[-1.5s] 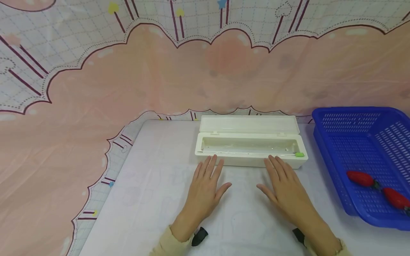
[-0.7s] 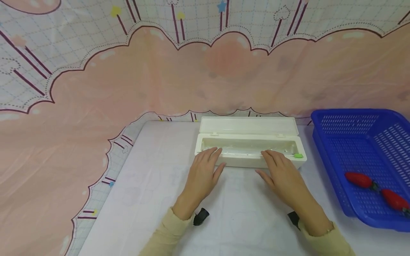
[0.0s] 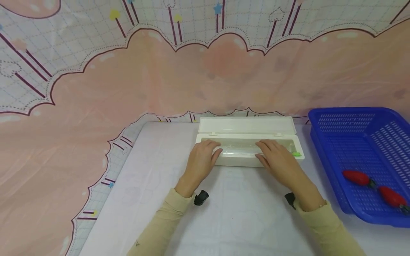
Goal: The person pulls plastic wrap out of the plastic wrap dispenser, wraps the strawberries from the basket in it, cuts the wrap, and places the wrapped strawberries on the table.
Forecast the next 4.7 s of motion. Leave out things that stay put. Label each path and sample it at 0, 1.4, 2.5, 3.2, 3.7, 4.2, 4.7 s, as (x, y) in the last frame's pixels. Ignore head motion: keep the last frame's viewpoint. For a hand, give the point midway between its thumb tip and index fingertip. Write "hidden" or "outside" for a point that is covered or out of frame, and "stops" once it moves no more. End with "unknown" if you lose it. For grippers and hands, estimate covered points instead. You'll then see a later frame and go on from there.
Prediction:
left hand: (217, 147) (222, 146) (219, 142) (221, 143) (219, 142) (219, 143) (225, 146)
right hand: (252, 149) (250, 145) (243, 145) (242, 148) (260, 144) (261, 140) (261, 136)

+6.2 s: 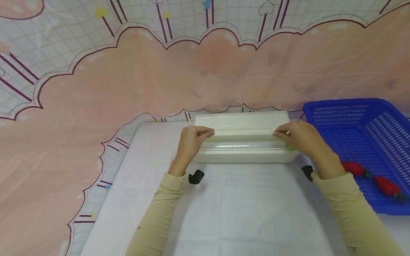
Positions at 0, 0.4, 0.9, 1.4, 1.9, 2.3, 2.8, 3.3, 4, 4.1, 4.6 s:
clear plastic wrap: (243, 141) (245, 140) (244, 138) (244, 133) (243, 132) (242, 130) (243, 127) (244, 125) stops
left hand: (210, 132) (210, 134) (206, 129) (203, 124) (199, 123) (195, 122) (197, 113) (195, 107) (192, 104) (191, 104) (185, 103)
right hand: (269, 135) (274, 135) (276, 128) (279, 120) (280, 117) (281, 114) (285, 113) (287, 109) (291, 107) (291, 107) (293, 103)

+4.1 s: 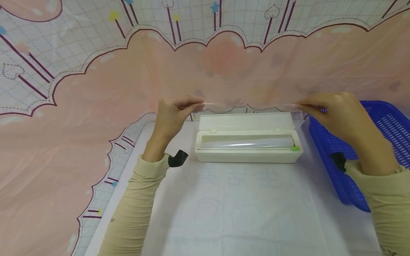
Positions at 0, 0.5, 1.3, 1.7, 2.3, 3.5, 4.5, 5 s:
clear plastic wrap: (249, 123) (248, 121) (249, 118) (249, 123) (249, 139) (247, 169) (243, 186) (244, 187)
left hand: (198, 104) (193, 102) (188, 99) (186, 105) (183, 132) (192, 174) (202, 202) (204, 207)
right hand: (295, 107) (297, 103) (304, 96) (308, 100) (312, 127) (294, 179) (276, 209) (273, 213)

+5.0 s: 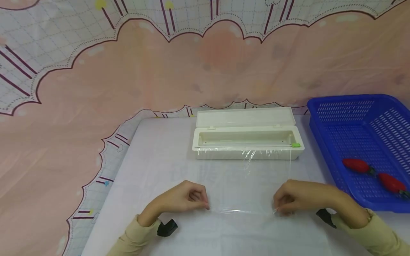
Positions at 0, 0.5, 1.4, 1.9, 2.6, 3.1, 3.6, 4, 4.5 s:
left hand: (202, 208) (202, 217) (204, 224) (202, 227) stops
right hand: (274, 214) (277, 224) (275, 226) (275, 225) (279, 200) (296, 184) (317, 169) (329, 161) (337, 156)

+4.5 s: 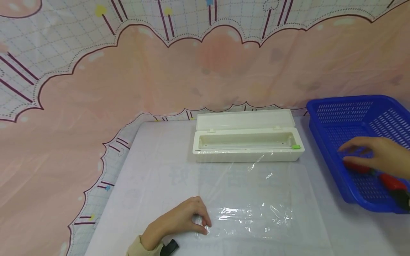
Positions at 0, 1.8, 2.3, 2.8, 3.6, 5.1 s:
red strawberry with green leaves: (357, 167) hidden hidden (355, 162) (361, 143) (298, 164)

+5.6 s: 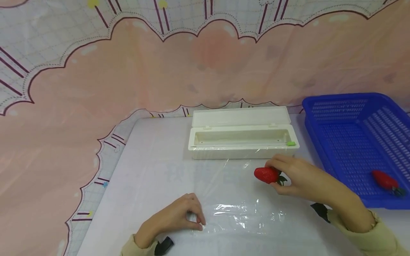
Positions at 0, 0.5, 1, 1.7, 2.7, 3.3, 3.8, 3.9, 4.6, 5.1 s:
red strawberry with green leaves: (268, 175) (251, 188) (243, 196) (237, 208) stops
right hand: (264, 178) (249, 192) (241, 199) (235, 209) (242, 205) (262, 212) (268, 221) (269, 223) (280, 229) (281, 224)

